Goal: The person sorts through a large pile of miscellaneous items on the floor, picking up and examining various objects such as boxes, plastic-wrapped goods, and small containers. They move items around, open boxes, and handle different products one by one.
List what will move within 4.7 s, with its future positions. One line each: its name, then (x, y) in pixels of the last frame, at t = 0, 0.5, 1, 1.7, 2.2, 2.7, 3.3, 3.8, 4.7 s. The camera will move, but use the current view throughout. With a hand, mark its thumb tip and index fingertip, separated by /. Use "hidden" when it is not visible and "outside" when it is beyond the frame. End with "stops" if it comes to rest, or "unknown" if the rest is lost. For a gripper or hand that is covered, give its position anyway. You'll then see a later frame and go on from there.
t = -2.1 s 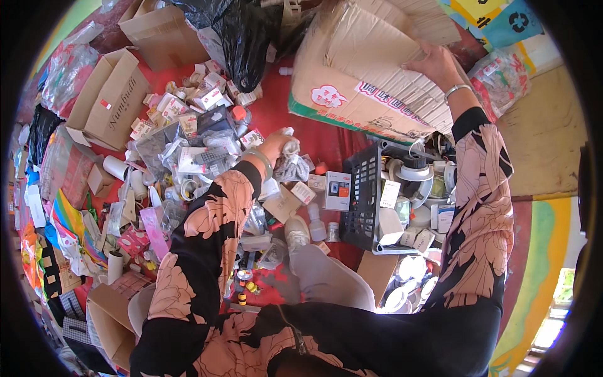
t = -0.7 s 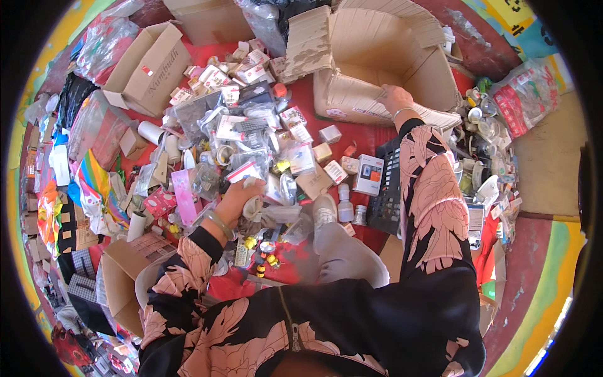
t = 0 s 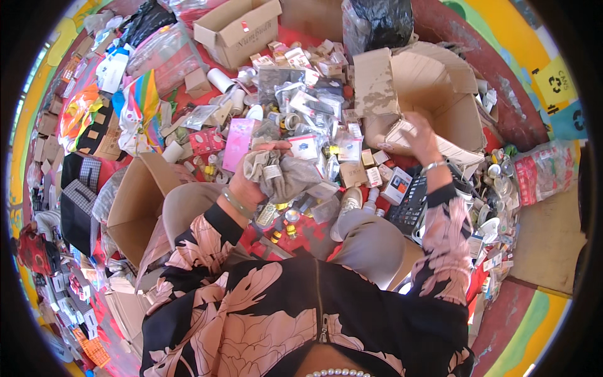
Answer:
grey cloth: (287, 179) (255, 238) (265, 261) (256, 209) (289, 220) (361, 187) (378, 176) (312, 190) (300, 184)
beige rag: (259, 165) (229, 225) (301, 227) (459, 238) hidden hidden hidden hidden hidden
clear plastic packet with white card and dark item: hidden hidden hidden hidden (248, 183) (259, 173) (283, 149) (294, 189) (289, 182)
left hand: (269, 145)/(288, 146) (228, 205)/(256, 200) (247, 210)/(273, 226) (238, 181)/(248, 182) (274, 204)/(284, 202) (244, 168)/(237, 169) (261, 147)/(267, 148) (291, 167)/(292, 166) (283, 170)/(280, 172)
right hand: (404, 133)/(406, 115) (270, 232)/(266, 214) (338, 227)/(332, 224) (448, 247)/(454, 248) (302, 235)/(292, 210) (392, 178)/(375, 166) (424, 166)/(407, 148) (324, 159)/(320, 156) (310, 145)/(309, 149)

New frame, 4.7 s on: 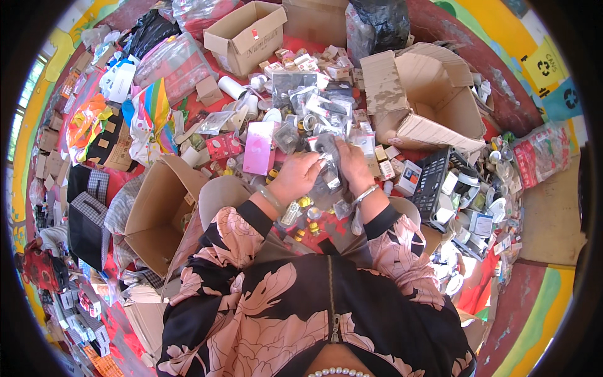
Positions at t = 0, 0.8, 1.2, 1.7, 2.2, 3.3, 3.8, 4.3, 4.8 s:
grey cloth: (332, 174) (322, 138) (336, 158) (334, 172) (352, 163) (361, 131) (353, 124) (358, 124) (352, 127)
clear plastic packet with white card and dark item: (327, 170) (303, 145) (294, 121) (320, 146) (330, 145) (316, 135) (332, 158) (320, 140) (331, 155)
left hand: (321, 160)/(317, 162) (292, 137)/(297, 134) (280, 123)/(285, 126) (310, 142)/(308, 140) (318, 137)/(319, 131) (276, 121)/(315, 113) (327, 147)/(348, 139) (293, 127)/(321, 123) (328, 149)/(339, 137)
right hand: (340, 138)/(336, 142) (305, 168)/(300, 145) (354, 132)/(350, 124) (348, 127)/(338, 130) (354, 133)/(349, 124) (362, 151)/(353, 127) (356, 126)/(356, 122) (349, 145)/(344, 130) (356, 131)/(345, 132)

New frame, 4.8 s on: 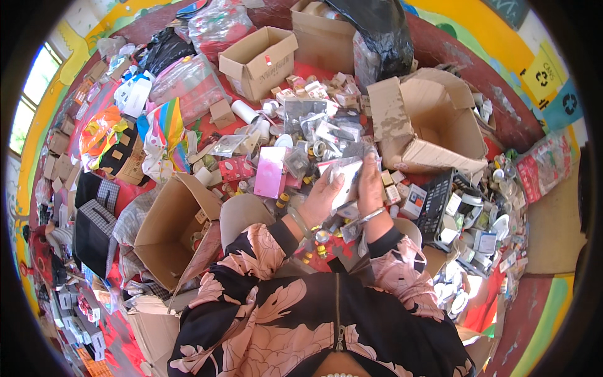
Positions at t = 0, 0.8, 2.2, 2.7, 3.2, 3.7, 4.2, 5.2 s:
grey cloth: (360, 153) (350, 209) (360, 244) (408, 210) (384, 215) (397, 208) (382, 210) (390, 206)
clear plastic packet with white card and dark item: (341, 179) (342, 175) (347, 210) (439, 170) (406, 170) (416, 163) (397, 160) (411, 160)
black remote control: hidden hidden hidden hidden (323, 201) (357, 174) (333, 156) (326, 194)
left hand: (338, 173)/(348, 163) (348, 181)/(352, 169) (305, 198)/(315, 208) (286, 194)/(285, 195) (322, 195)/(323, 196) (351, 187)/(355, 173) (306, 145)/(350, 153) (302, 191)/(307, 199)
right hand: (364, 157)/(354, 157) (361, 171)/(357, 172) (366, 205)/(364, 211) (445, 180)/(435, 174) (418, 179)/(409, 176) (428, 174)/(418, 170) (412, 168)/(402, 166) (423, 171)/(413, 166)

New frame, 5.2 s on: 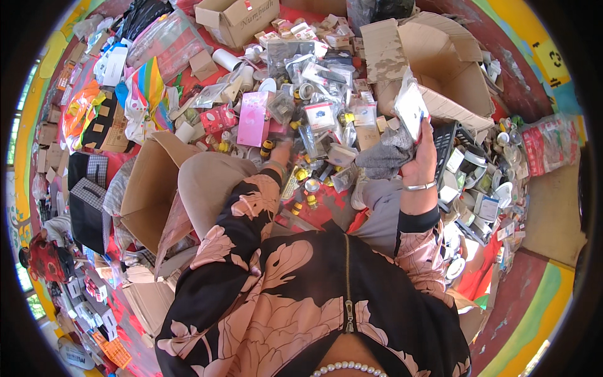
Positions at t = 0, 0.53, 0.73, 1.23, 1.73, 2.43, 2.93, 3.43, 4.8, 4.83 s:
grey cloth: (384, 156) (369, 159) (364, 161) (364, 156) (372, 161) (369, 163) (356, 152) (342, 151) (337, 160) (337, 160)
clear plastic packet with white card and dark item: (410, 107) (392, 106) (390, 109) (379, 105) (390, 111) (381, 110) (364, 104) (342, 106) (338, 111) (337, 112)
flat pink box with heart design: (253, 119) (253, 119) (253, 119) (253, 119) (250, 122) (260, 55) (298, 24) (233, 26) (217, 34) (224, 31)
left hand: (289, 138)/(295, 146) (305, 143)/(306, 142) (296, 133)/(297, 134) (287, 133)/(286, 134) (251, 142)/(250, 146) (257, 92)/(249, 82) (249, 70)/(259, 62) (253, 70)/(279, 64) (273, 78)/(304, 63) (273, 78)/(302, 64)
right hand: (424, 120)/(412, 113) (407, 117)/(396, 112) (406, 121)/(396, 116) (400, 117)/(390, 114) (404, 119)/(393, 115) (397, 118)/(389, 116) (382, 113)/(372, 112) (361, 111)/(353, 113) (353, 113)/(345, 116) (353, 113)/(345, 116)

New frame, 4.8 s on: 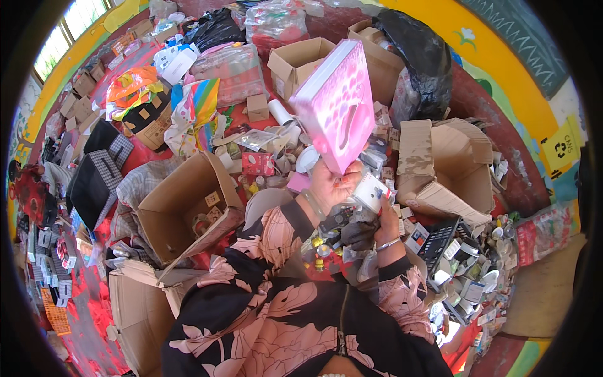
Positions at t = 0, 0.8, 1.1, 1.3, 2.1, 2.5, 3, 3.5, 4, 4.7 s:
grey cloth: (360, 232) (348, 227) (345, 224) (343, 221) (393, 201) (420, 185) (433, 180) (434, 182) (422, 189) (394, 222)
clear plastic packet with white card and dark item: (370, 192) (357, 194) (359, 193) (357, 193) (433, 178) (444, 182) (456, 189) (464, 192) (452, 187) (428, 181)
flat pink box with heart design: (335, 106) (342, 113) (363, 114) (366, 117) (380, 125) (409, 205) (399, 203) (390, 205) stops
left hand: (346, 154)/(368, 150) (327, 144)/(340, 146) (328, 142)/(336, 138) (330, 143)/(337, 138) (352, 156)/(347, 134) (363, 190)/(369, 177) (360, 175)/(367, 147) (363, 196)/(367, 167) (353, 206)/(357, 177) (368, 214)/(373, 183)
right hand: (383, 197)/(375, 197) (369, 197)/(372, 203) (371, 197)/(373, 204) (367, 198)/(371, 205) (432, 193)/(428, 185) (440, 197)/(427, 189) (451, 202)/(432, 187) (457, 206)/(447, 190) (450, 203)/(439, 192) (433, 200)/(427, 193)

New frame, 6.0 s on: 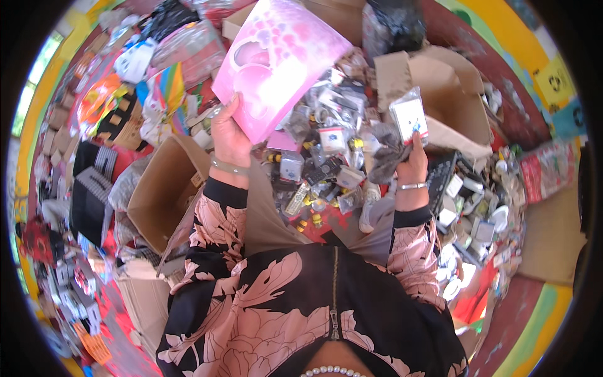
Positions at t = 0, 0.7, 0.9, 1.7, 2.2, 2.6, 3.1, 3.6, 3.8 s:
grey cloth: (386, 158) (368, 174) (363, 185) (349, 186) (353, 191) (340, 176) (358, 199) (354, 162) (349, 140)
clear plastic packet with white card and dark item: (409, 116) (379, 129) (376, 138) (357, 143) (355, 152) (355, 143) (356, 160) (342, 172) (336, 152)
flat pink box with heart design: (278, 64) (151, 201) (165, 206) (210, 124) (228, 107) (203, 104) stops
left hand: (239, 97)/(246, 85) (156, 210)/(147, 199) (162, 214)/(161, 204) (212, 133)/(212, 128) (218, 111)/(222, 112) (245, 95)/(249, 94) (348, 154)/(358, 152) (336, 153)/(350, 152) (326, 149)/(341, 145)
right hand: (415, 133)/(408, 129) (388, 140)/(378, 139) (384, 147)/(375, 145) (369, 153)/(363, 149) (368, 158)/(362, 156) (369, 154)/(369, 149) (376, 165)/(370, 166) (336, 182)/(343, 153) (326, 162)/(333, 133)

